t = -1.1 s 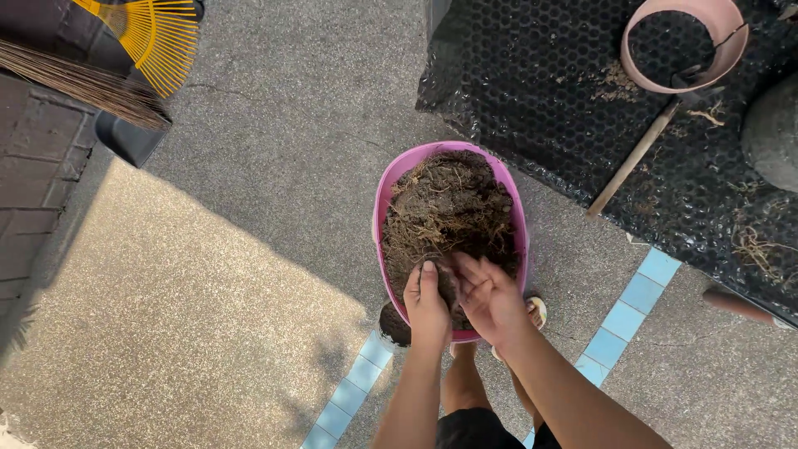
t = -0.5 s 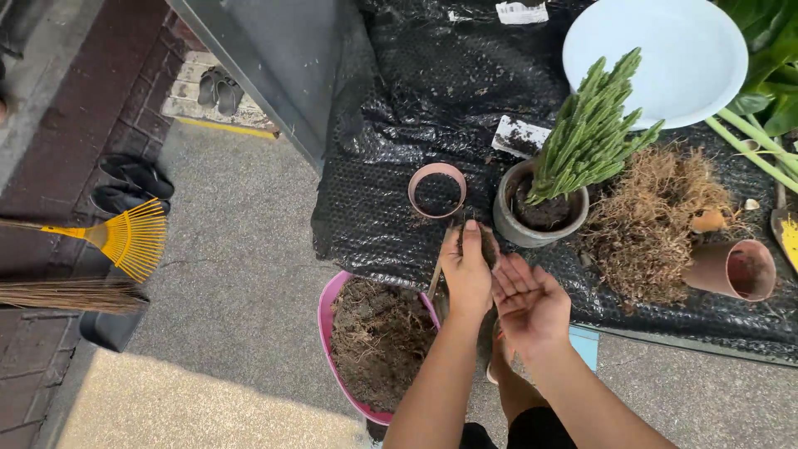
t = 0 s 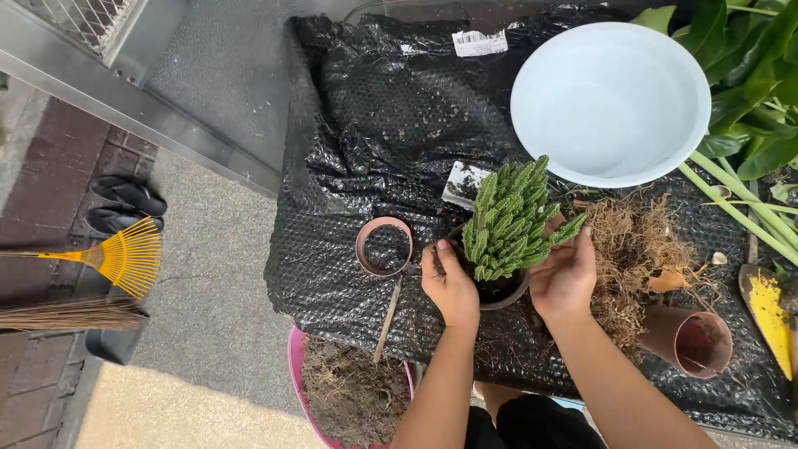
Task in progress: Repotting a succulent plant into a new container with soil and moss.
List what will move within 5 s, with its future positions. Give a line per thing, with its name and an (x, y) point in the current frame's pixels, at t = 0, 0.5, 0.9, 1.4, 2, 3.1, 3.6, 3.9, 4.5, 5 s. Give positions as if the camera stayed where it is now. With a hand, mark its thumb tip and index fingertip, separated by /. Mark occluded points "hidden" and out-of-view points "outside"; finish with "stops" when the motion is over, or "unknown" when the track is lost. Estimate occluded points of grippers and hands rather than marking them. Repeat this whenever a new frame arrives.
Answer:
handful of dark soil: (449, 258) (457, 256) (465, 249) hidden hidden hidden hidden hidden hidden hidden
left hand: (439, 242)/(452, 252) (441, 245)/(456, 240) (433, 214)/(468, 205) (465, 250)/(491, 214) (465, 260)/(472, 247) (462, 268)/(465, 264) (474, 287)/(472, 241) (484, 301)/(471, 239) (487, 298)/(473, 246) (482, 297)/(463, 251)
right hand: (585, 229)/(564, 244) (554, 200)/(508, 193) (563, 196)/(517, 191) (569, 204)/(529, 196) (565, 210)/(525, 203) (554, 211)/(520, 201) (531, 215)/(516, 209) (539, 249)/(532, 241) (499, 293)/(507, 256) (500, 291)/(503, 267)

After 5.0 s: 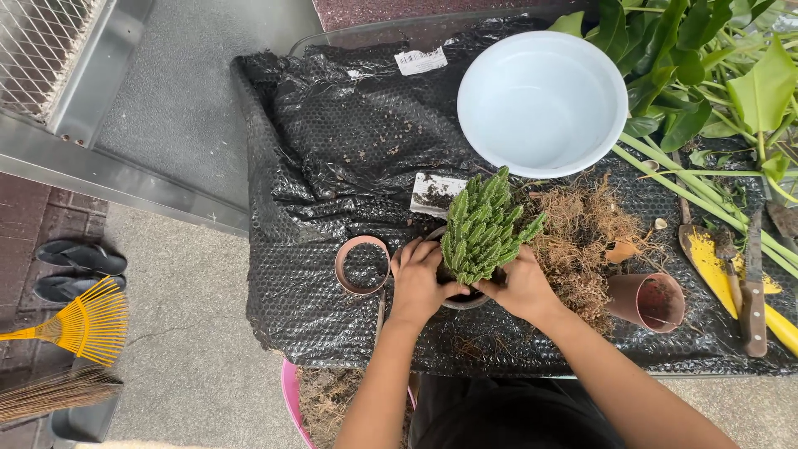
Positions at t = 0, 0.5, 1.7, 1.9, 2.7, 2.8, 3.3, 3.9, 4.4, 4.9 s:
handful of dark soil: hidden hidden hidden hidden (352, 429) (346, 431) (335, 421) (337, 421) (468, 323) (523, 282)
left hand: (466, 294)/(442, 254) (468, 298)/(443, 250) (336, 439)/(311, 430) (337, 432)/(315, 425) (332, 441)/(343, 428) outside/(336, 432) outside/(305, 417) outside/(301, 422) (388, 321)/(407, 302) (420, 244)/(455, 227)
right hand: (481, 286)/(481, 263) (500, 277)/(497, 256) (343, 443)/(332, 431) (343, 441)/(333, 426) (357, 403)/(348, 409) (352, 402)/(343, 409) (346, 389)/(333, 393) (341, 392)/(322, 394) (483, 300)/(464, 291) (542, 257)/(523, 244)

